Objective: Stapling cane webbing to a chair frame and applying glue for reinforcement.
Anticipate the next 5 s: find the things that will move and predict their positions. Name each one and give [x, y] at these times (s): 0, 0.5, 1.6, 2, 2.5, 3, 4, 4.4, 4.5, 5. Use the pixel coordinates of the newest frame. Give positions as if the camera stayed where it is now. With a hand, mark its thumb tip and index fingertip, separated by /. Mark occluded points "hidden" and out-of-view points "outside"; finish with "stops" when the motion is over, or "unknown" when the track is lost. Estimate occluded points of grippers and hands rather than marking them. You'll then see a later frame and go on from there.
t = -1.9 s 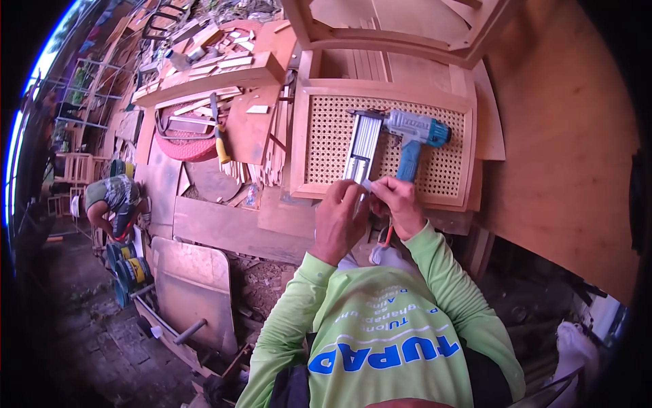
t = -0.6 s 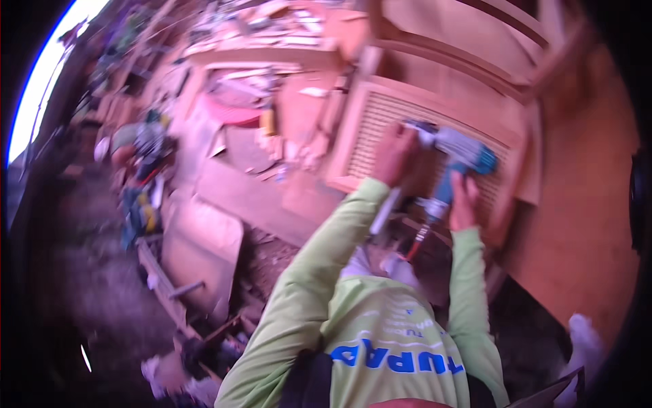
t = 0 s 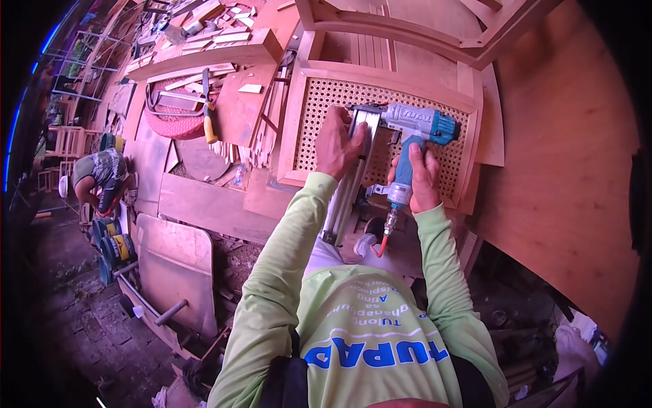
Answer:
teal and silver pneumatic nail gun: [399, 141] [401, 137] [401, 141] [399, 144] [398, 137] [409, 135] [294, 150] [329, 147] [341, 138] [287, 146]
left hand: [361, 123]/[345, 117] [358, 122]/[343, 114] [296, 177]/[297, 152] [251, 231]/[242, 193] [209, 183]/[197, 154] [221, 197]/[210, 183] [282, 177]/[284, 159] [316, 146]/[316, 153] [320, 130]/[325, 143] [251, 140]/[279, 143]
right hand: [415, 144]/[405, 151] [417, 143]/[408, 150] [422, 143]/[406, 154] [429, 147]/[410, 155] [432, 142]/[412, 151] [433, 146]/[415, 150] [340, 212]/[347, 176] [457, 150]/[474, 141] stops

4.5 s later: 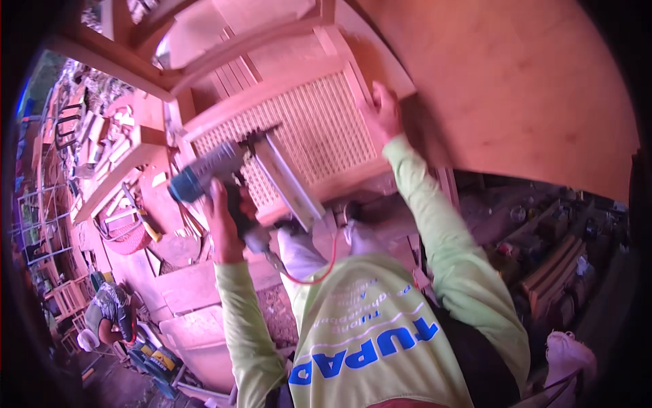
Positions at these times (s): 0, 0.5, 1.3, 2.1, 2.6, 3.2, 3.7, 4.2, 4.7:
teal and silver pneumatic nail gun: [234, 178] [204, 213] [185, 294] [207, 308] [202, 303] [203, 299] [206, 299] [197, 296] [187, 277]
left hand: [213, 185]/[227, 191] [176, 227]/[199, 213] [177, 310]/[189, 297] [203, 321]/[211, 311] [198, 317]/[209, 309] [200, 313]/[210, 304] [202, 312]/[213, 305] [203, 303]/[205, 303] [191, 286]/[199, 291]
right hand: [352, 103]/[368, 85] [351, 108]/[361, 84] [278, 208]/[269, 196] [277, 201]/[274, 197] [248, 173]/[246, 167] [223, 195]/[213, 196] [223, 195]/[212, 198] [229, 119]/[215, 106] [268, 103]/[260, 92]

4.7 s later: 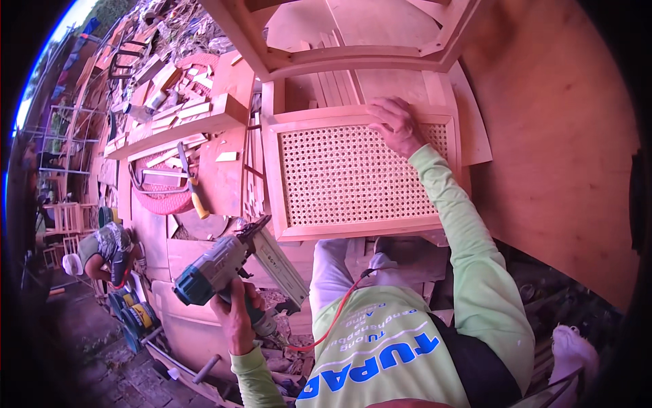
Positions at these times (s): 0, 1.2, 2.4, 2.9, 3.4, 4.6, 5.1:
teal and silver pneumatic nail gun: [234, 267] [263, 250] [269, 247] [286, 232] [328, 179] [436, 75] [449, 90]
left hand: [237, 278]/[241, 284] [265, 261]/[266, 267] [272, 257]/[270, 267] [292, 244]/[290, 252] [337, 212]/[327, 215] [423, 98]/[416, 85] [437, 109]/[435, 94]
right hand: [371, 126]/[369, 112] [429, 125]/[431, 118] [397, 126]/[395, 116] [442, 121]/[464, 112] [430, 149]/[439, 134] [407, 113]/[395, 122] [395, 113]/[389, 116]

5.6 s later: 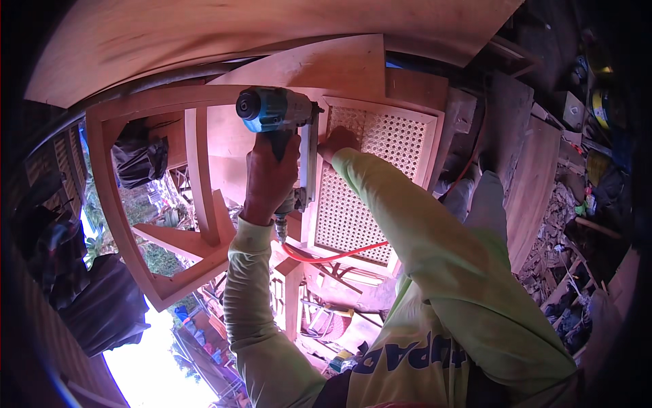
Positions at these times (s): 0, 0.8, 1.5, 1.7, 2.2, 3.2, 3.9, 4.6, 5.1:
teal and silver pneumatic nail gun: [283, 122] [288, 116] [295, 114] [297, 111] [264, 142] [315, 279] [332, 276] [326, 264] [312, 240]
left hand: [295, 142]/[285, 135] [298, 138]/[287, 127] [303, 142]/[289, 114] [306, 140]/[293, 110] [285, 159]/[277, 156] [323, 287]/[320, 280] [345, 287]/[347, 284] [337, 278]/[333, 269] [330, 253]/[330, 247]
right hand: [314, 146]/[319, 146] [321, 144]/[321, 148] [318, 145]/[322, 153] [317, 141]/[323, 151] [318, 142]/[325, 150] [333, 153]/[317, 139] [340, 124]/[323, 124] [380, 99]/[385, 88] [372, 109]/[371, 98]

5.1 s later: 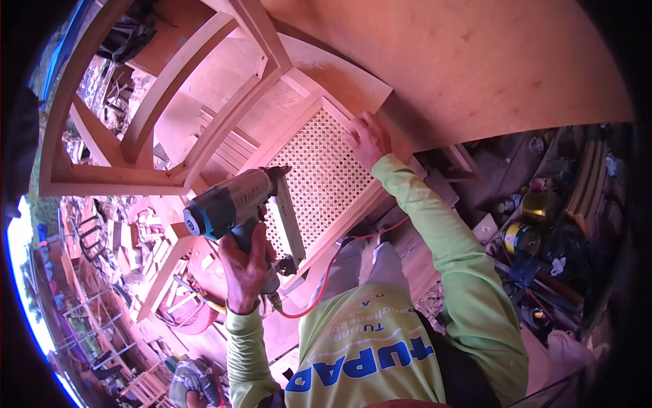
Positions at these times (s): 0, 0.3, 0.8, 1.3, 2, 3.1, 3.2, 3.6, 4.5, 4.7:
teal and silver pneumatic nail gun: [250, 206] [262, 172] [304, 114] [310, 108] [311, 107] [289, 196] [308, 204] [348, 206] [364, 178] [364, 174]
left hand: [263, 227]/[262, 223] [277, 191]/[272, 204] [314, 137]/[305, 127] [319, 128]/[311, 120] [320, 130]/[309, 123] [302, 211]/[300, 219] [326, 222]/[322, 232] [364, 220]/[359, 228] [378, 196]/[365, 197] [378, 194]/[364, 195]

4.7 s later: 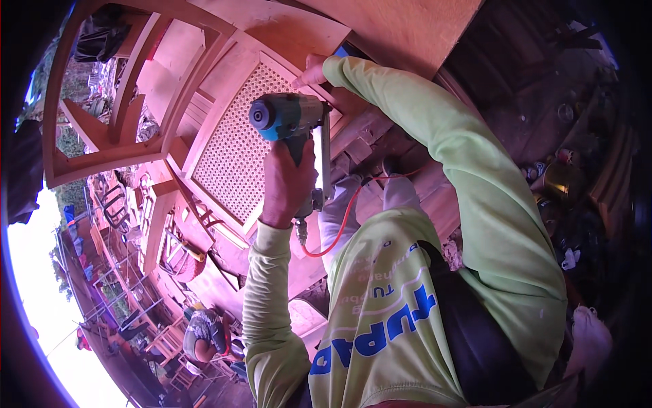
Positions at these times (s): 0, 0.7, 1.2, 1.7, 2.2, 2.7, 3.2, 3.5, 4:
teal and silver pneumatic nail gun: [293, 124] [273, 142] [251, 110] [244, 100] [252, 94] [258, 96] [261, 94] [259, 94] [257, 100]
left hand: [309, 146]/[298, 147] [288, 158]/[284, 162] [268, 125]/[259, 121] [261, 115]/[250, 108] [267, 109]/[257, 106] [275, 110]/[261, 103] [283, 108]/[267, 105] [282, 106]/[270, 104] [269, 116]/[263, 116]
right hand: [291, 90]/[310, 78] [289, 91]/[308, 78] [313, 96]/[331, 97] [310, 86]/[321, 89] [313, 94]/[327, 85] [313, 96]/[326, 90] [314, 97]/[325, 99] [314, 95]/[325, 95] [318, 94]/[325, 92]

